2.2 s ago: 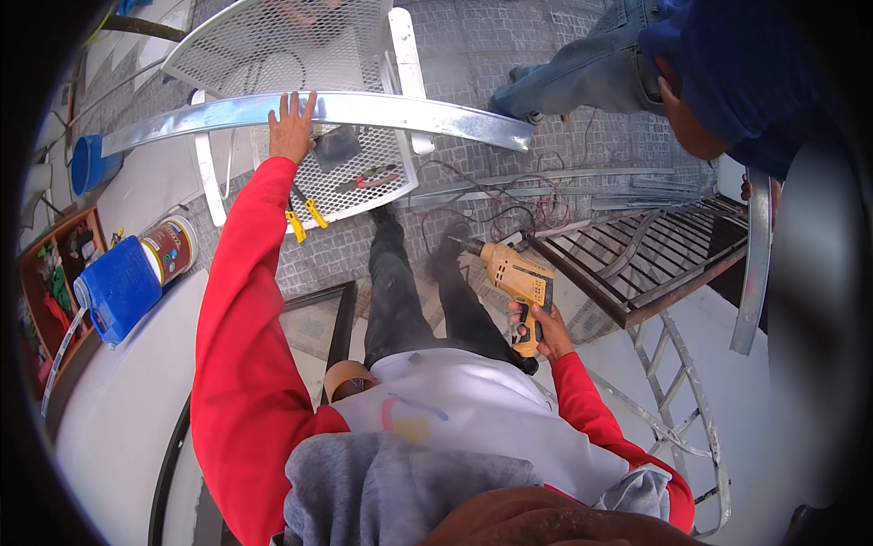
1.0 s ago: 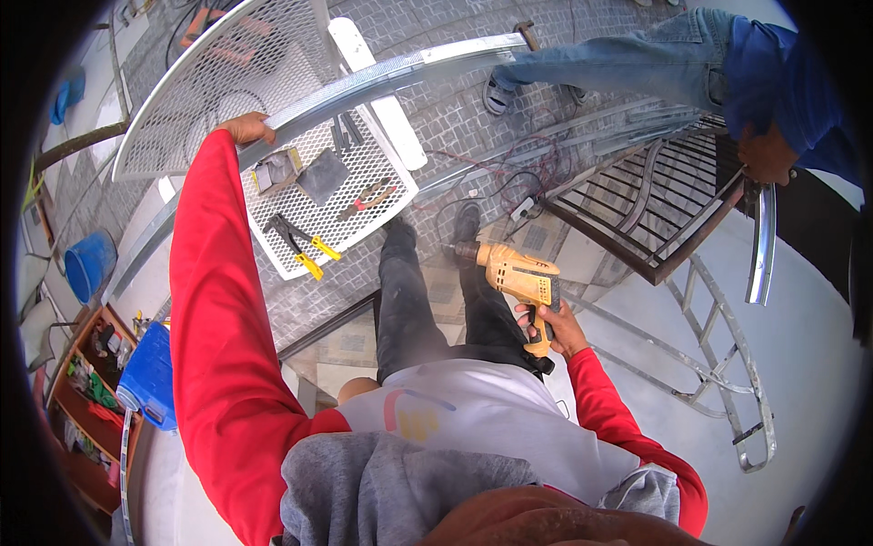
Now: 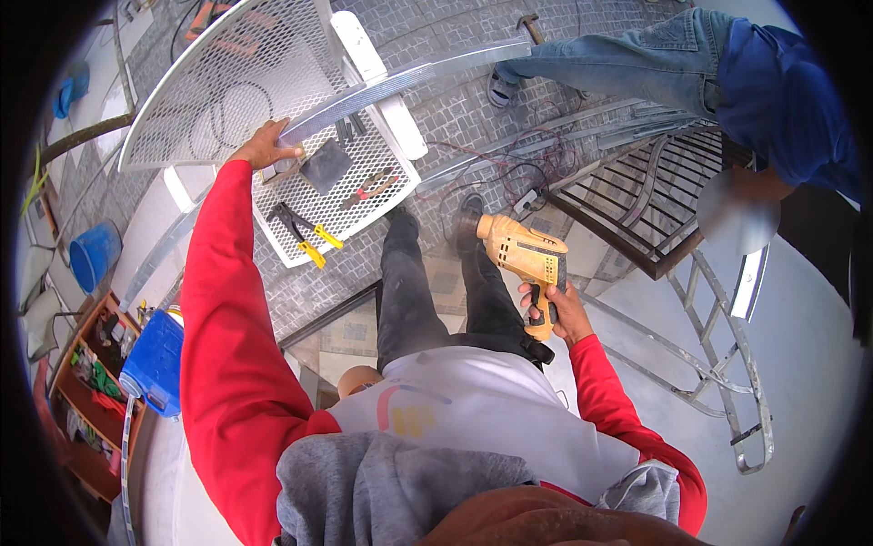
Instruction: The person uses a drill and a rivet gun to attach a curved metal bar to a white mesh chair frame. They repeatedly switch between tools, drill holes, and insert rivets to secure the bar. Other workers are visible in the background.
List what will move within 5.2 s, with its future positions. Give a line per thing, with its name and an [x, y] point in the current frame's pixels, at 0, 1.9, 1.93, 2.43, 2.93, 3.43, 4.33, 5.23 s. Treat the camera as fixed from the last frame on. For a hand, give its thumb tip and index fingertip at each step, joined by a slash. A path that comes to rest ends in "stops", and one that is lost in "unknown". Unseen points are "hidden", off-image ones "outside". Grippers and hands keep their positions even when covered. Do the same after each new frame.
long silver metal bar: [284, 134] [294, 162] stops
yellow electric drill: [525, 254] [468, 102] [465, 98] [455, 98] [440, 106] [435, 91] [438, 94] [442, 94]
left hand: [298, 154]/[287, 119] [386, 138]/[354, 105] stops
right hand: [549, 285]/[531, 273] [481, 135]/[500, 90] [480, 133]/[499, 89] [470, 129]/[491, 93] [451, 146]/[468, 88] [441, 128]/[461, 74] [448, 132]/[462, 79] [455, 131]/[462, 77]

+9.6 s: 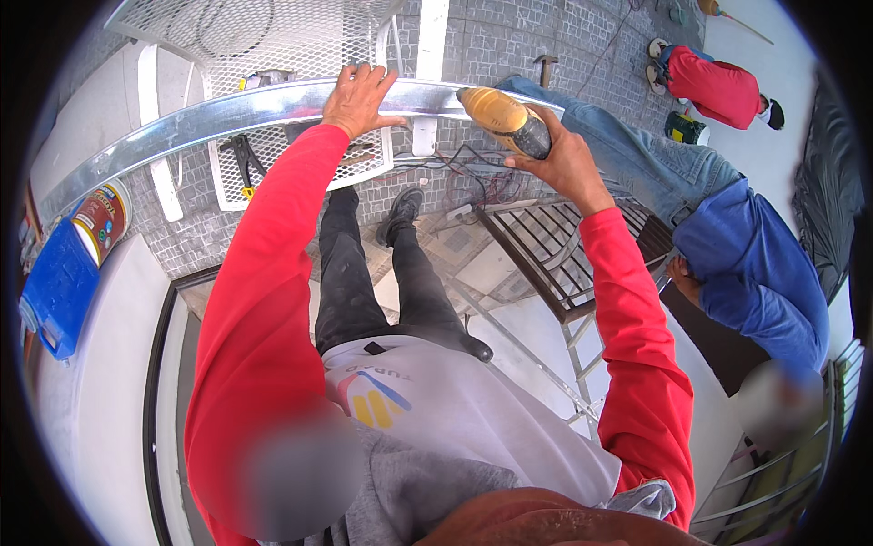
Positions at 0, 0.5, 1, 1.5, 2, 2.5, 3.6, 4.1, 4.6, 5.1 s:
yellow electric drill: [505, 120] [505, 122] [505, 118] [507, 118] [503, 119] [502, 121] [506, 163] [503, 161] stops
right hand: [508, 162]/[528, 106] [512, 165]/[526, 108] [511, 160]/[527, 101] [518, 162]/[529, 103] [517, 165]/[524, 101] [521, 167]/[529, 106] [502, 203]/[534, 167] [497, 201]/[533, 162] [490, 204]/[528, 161] [488, 205]/[528, 161]

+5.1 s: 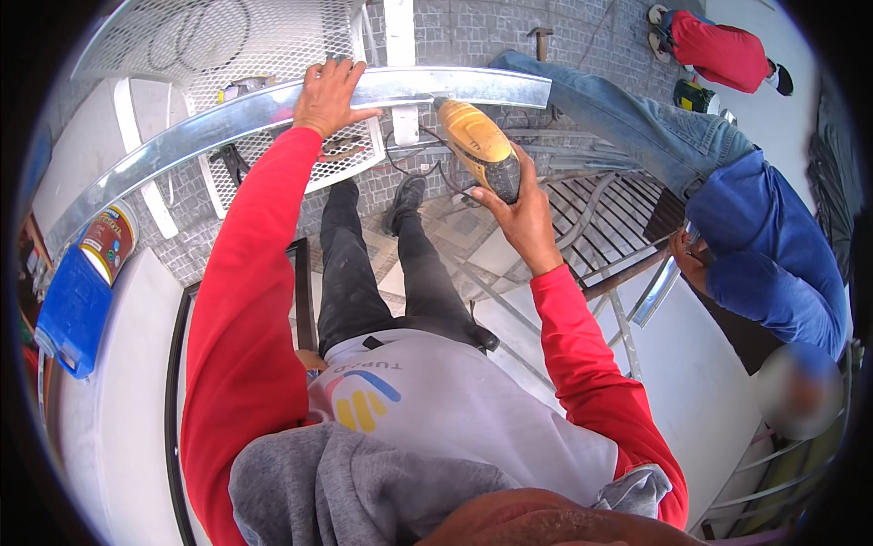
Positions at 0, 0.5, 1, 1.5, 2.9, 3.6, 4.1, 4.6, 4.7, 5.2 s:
long silver metal bar: [276, 105] [277, 106] [276, 111] [277, 112] [277, 113] [275, 112] [275, 108] [275, 101] [276, 93] [290, 49]
yellow electric drill: [479, 146] [475, 146] [471, 147] [473, 146] [478, 136] [474, 132] [501, 134] [502, 186] [498, 206] [490, 231]
left hand: [379, 111]/[360, 63] [379, 112]/[361, 64] [379, 114]/[361, 67] [379, 115]/[361, 67] [381, 115]/[364, 67] [378, 113]/[361, 64] [377, 113]/[360, 64] [365, 111]/[357, 61] [361, 107]/[355, 57] [354, 46]/[345, 30]
right hand: [474, 193]/[514, 142] [470, 195]/[505, 142] [475, 191]/[502, 139] [479, 185]/[503, 136] [487, 176]/[506, 123] [486, 171]/[498, 115] [514, 178]/[528, 121] [508, 228]/[527, 184] [504, 244]/[519, 204] [500, 265]/[510, 233]

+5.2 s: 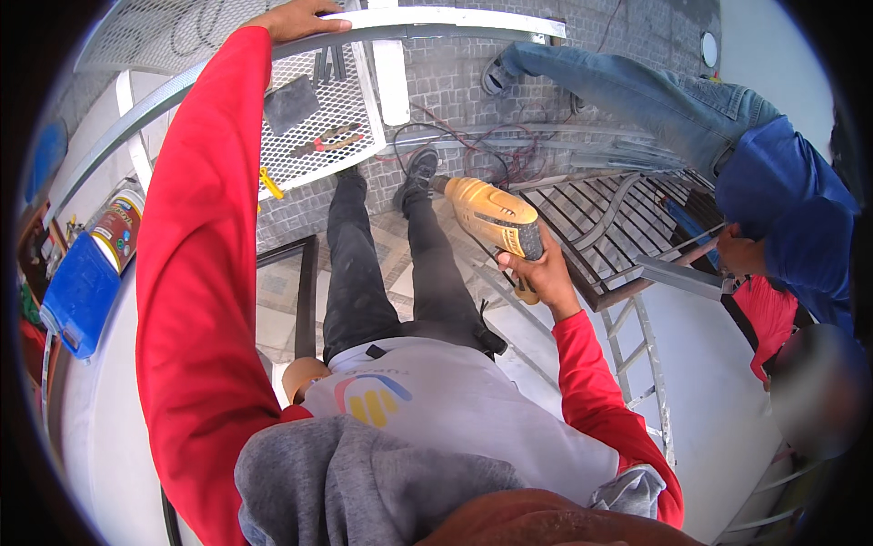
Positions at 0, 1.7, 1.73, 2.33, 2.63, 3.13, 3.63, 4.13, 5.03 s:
long silver metal bar: [289, 41] [279, 47] [278, 46] [247, 51] [247, 51] [247, 51] [261, 50] [281, 50] [286, 89]
yellow electric drill: [494, 218] [503, 65] [505, 67] [378, 173] [335, 154] [305, 114] [303, 125] stops
left hand: [339, 26]/[334, 13] [387, 49]/[407, 33] [386, 47]/[405, 35] [355, 202]/[366, 196] [311, 144]/[323, 145] [295, 106]/[290, 110] [278, 56]/[257, 32] [282, 47]/[286, 28] [334, 112]/[323, 56]
right hand: [502, 255]/[515, 219] [497, 103]/[528, 66] [498, 107]/[528, 70] [401, 187]/[391, 189] [357, 178]/[365, 168] [443, 251]/[447, 244] [427, 258]/[428, 247] [431, 258]/[431, 246] [525, 142]/[542, 130]

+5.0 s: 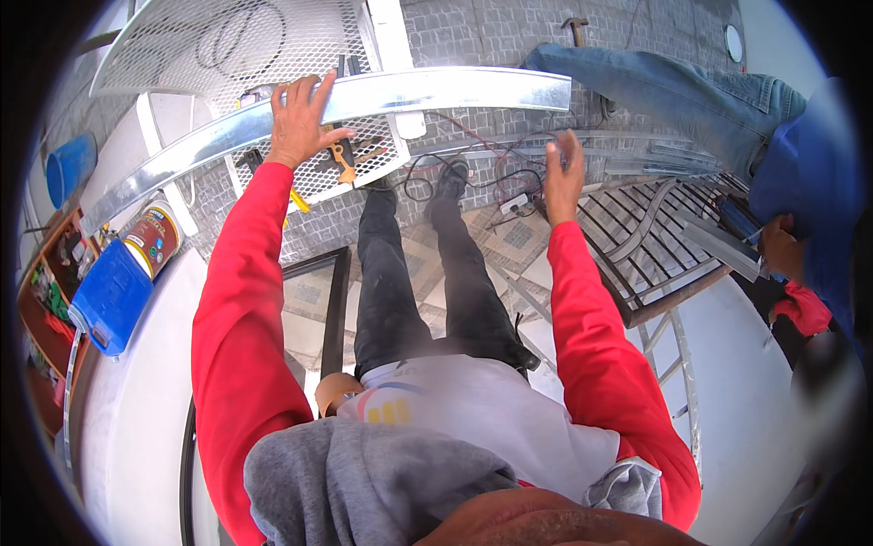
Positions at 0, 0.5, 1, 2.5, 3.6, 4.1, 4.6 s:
long silver metal bar: [303, 105] [310, 107] [341, 96] [263, 120] stops
yellow-handled rivet gun: [280, 186] [280, 186] [280, 186] [279, 179] [432, 241] [433, 241] [436, 248]
small cardboard box of rivets: [255, 96] [255, 96] hidden hidden [225, 165] [261, 184] [265, 179]
left hand: [351, 126]/[334, 71] [352, 123]/[330, 71] [338, 123]/[323, 68] [315, 182]/[287, 184] [260, 152]/[259, 136] [281, 183]/[274, 176] [283, 177]/[278, 162]
right hand: [550, 149]/[567, 136] [565, 86]/[559, 90] [547, 139]/[553, 137] [379, 244]/[373, 228] [442, 241]/[444, 231] [446, 241]/[447, 232] [448, 251]/[449, 239]

